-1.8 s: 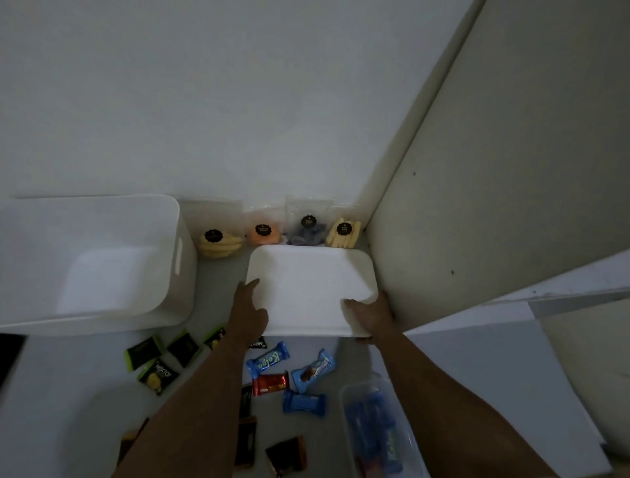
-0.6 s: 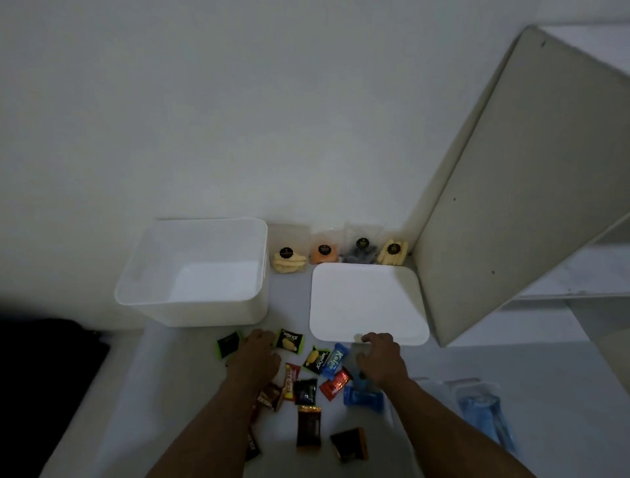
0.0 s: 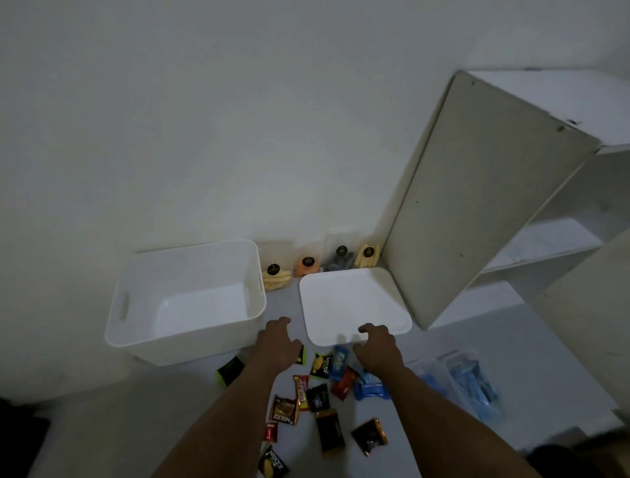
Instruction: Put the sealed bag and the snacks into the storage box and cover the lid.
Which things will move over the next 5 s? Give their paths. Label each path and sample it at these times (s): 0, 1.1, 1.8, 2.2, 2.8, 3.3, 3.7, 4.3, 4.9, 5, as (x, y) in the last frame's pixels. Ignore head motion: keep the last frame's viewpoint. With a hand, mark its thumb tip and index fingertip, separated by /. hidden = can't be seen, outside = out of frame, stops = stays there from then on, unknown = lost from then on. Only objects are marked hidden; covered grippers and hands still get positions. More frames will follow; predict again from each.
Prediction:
sealed bag of yellow slices: (276, 273) (273, 272) (293, 272) (298, 290) (306, 289) (276, 235) (184, 262) (188, 303) (172, 303) (173, 298)
sealed bag of orange snacks: (307, 263) (307, 263) (312, 266) (314, 276) (329, 283) (314, 229) (230, 244) (216, 286) (204, 287) (203, 286)
left hand: (298, 340)/(288, 318) (283, 267)/(253, 265) (294, 269)/(290, 270) (299, 278)/(295, 257) (300, 265)/(295, 269) (259, 214)/(256, 218) (149, 245)/(150, 251) (150, 290)/(154, 293) (166, 288)/(150, 294) (173, 290)/(166, 290)
right hand: (356, 346)/(360, 331) (318, 254)/(321, 253) (321, 257)/(319, 260) (322, 263)/(317, 264) (338, 262)/(337, 269) (328, 215)/(330, 212) (246, 222)/(242, 220) (224, 271)/(216, 269) (193, 277)/(230, 274) (197, 278)/(220, 280)

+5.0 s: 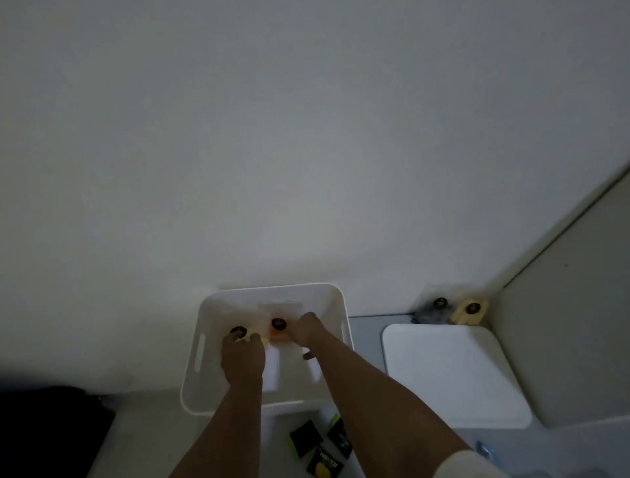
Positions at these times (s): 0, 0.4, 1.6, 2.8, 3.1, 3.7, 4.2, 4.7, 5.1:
sealed bag of dark snacks: (435, 309) (435, 309) (436, 304) (281, 336) (281, 341) stops
sealed bag of yellow sticks: (471, 310) (471, 310) (465, 305) (325, 320) (312, 333) (303, 340) (311, 342) stops
left hand: (254, 339)/(246, 335) (350, 298)/(352, 295) (430, 297)/(433, 306) (257, 324)/(261, 330) (257, 330)/(261, 329) (261, 336)/(252, 332) (274, 327)/(278, 327) (395, 356)/(397, 359) (486, 422)/(479, 415)
right hand: (281, 327)/(302, 328) (385, 300)/(375, 295) (475, 304)/(491, 311) (337, 317)/(338, 312) (324, 323)/(325, 320) (310, 329)/(318, 314) (346, 325)/(343, 312) (487, 377)/(477, 362) (582, 434)/(568, 419)

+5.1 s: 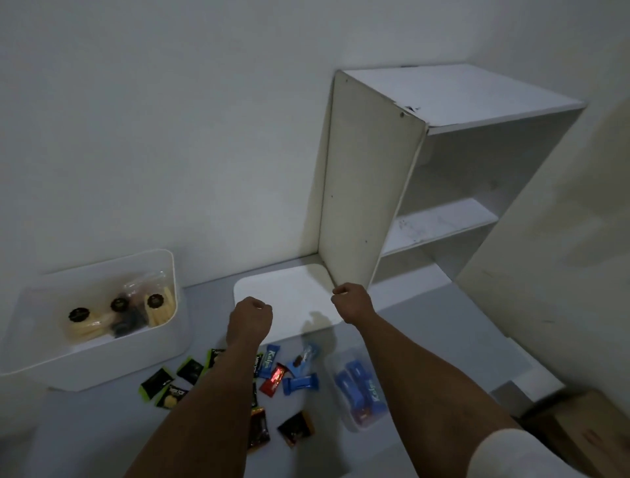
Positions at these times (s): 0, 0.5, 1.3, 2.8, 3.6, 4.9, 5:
clear tub of dark blue and red snacks: (358, 389) (364, 385) (363, 385) (213, 301) (116, 319) hidden hidden
clear tub of light blue snacks: (393, 362) (396, 369) (391, 346) (204, 269) (132, 298) (144, 310) (144, 310)
left hand: (264, 307)/(265, 307) (338, 379)/(329, 381) (334, 381)/(338, 387) (181, 260)/(183, 284) (118, 296)/(115, 309) (128, 288)/(133, 292) (153, 303)/(157, 304)
right hand: (335, 300)/(334, 295) (402, 351)/(416, 349) (415, 341)/(412, 341) (222, 259)/(218, 254) (125, 294)/(140, 296) (203, 283)/(208, 280) (232, 297)/(237, 292)

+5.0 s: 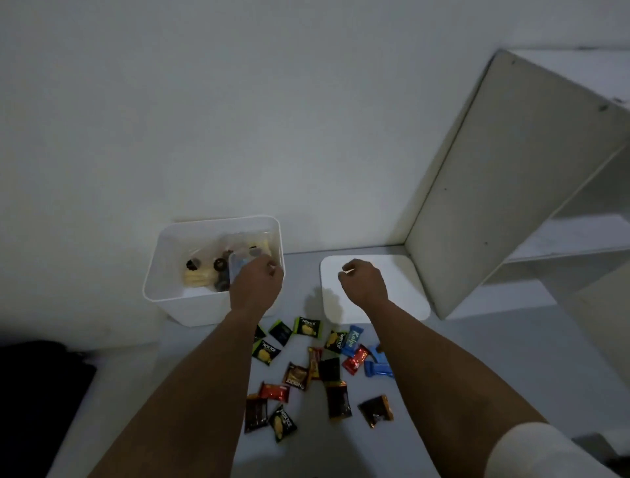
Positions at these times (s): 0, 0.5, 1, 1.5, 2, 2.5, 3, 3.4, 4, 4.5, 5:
handful of red, brown and black snack packets: (275, 396) (275, 396) (287, 381) (293, 370) (309, 356) (317, 363) (297, 321) (214, 250) (202, 292) stops
handful of blue and green-black snack packets: (351, 353) (351, 353) (352, 353) (332, 358) (329, 357) (342, 360) (335, 304) (247, 234) (217, 287) hidden hidden
left hand: (277, 266)/(278, 268) (309, 455)/(256, 395) (315, 408)/(274, 359) (308, 379)/(292, 358) (319, 373)/(314, 346) (324, 373)/(319, 358) (302, 337)/(294, 316) (216, 261)/(204, 246) (192, 286)/(187, 276) (235, 264)/(232, 271) (346, 431)/(318, 379)
right hand: (341, 274)/(343, 270) (382, 432)/(401, 361) (353, 391)/(371, 331) (328, 370)/(332, 352) (331, 372)/(334, 359) (340, 370)/(344, 355) (334, 316)/(341, 310) (246, 251)/(252, 253) (194, 271)/(206, 276) (297, 256)/(294, 254) (361, 399)/(365, 364)

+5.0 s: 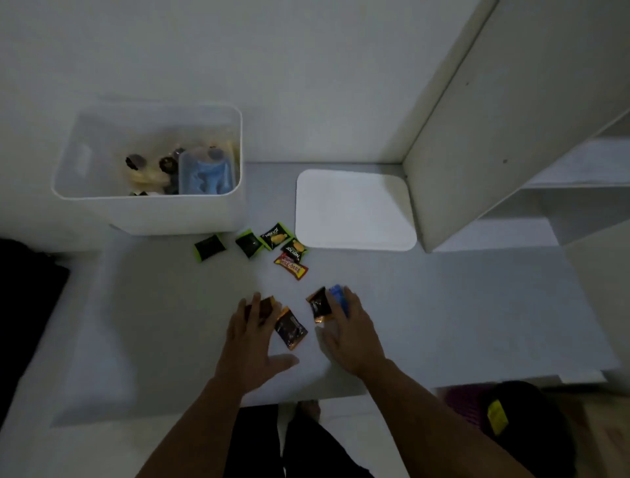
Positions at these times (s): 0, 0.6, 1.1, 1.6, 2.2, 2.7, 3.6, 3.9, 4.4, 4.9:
handful of brown and black snack packets: (277, 320) (254, 295) (233, 259) (246, 263) (244, 272) (240, 271) (124, 128) (142, 195) stops
handful of black, blue and orange snack packets: (328, 303) (312, 279) (274, 237) (271, 246) (274, 262) (293, 248) (157, 120) (147, 182) hidden hidden
left hand: (299, 357)/(277, 303) (264, 304)/(264, 296) (249, 266)/(232, 242) (255, 268)/(247, 237) (247, 267)/(236, 261) (240, 274)/(236, 269) (117, 125)/(97, 118) (124, 162)/(110, 161) (201, 107)/(190, 109) (330, 199)/(304, 183)
right hand: (320, 327)/(330, 292) (305, 284)/(308, 277) (254, 263)/(264, 228) (263, 259)/(261, 250) (265, 262)/(271, 256) (277, 246)/(285, 248) (134, 111)/(144, 113) (135, 144)/(149, 137) (249, 115)/(245, 113) (396, 203)/(413, 199)

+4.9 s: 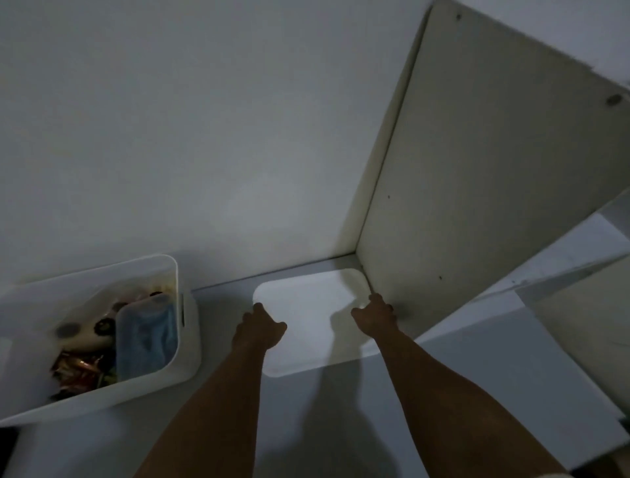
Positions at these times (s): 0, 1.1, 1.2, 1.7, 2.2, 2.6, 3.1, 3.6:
white box lid: (317, 320) (306, 297) (305, 287) (249, 284) (80, 322) (66, 336) (79, 335) (85, 331)
left hand: (285, 325)/(257, 308) (249, 321)/(237, 320) (241, 305)/(234, 303) (154, 288)/(156, 290) outside outside outside outside
right hand: (354, 311)/(371, 299) (376, 297)/(368, 292) (376, 291)/(367, 283) (331, 294)/(328, 296) (172, 311)/(186, 301) (150, 326)/(171, 306) (164, 319)/(172, 313) (166, 299)/(160, 318)

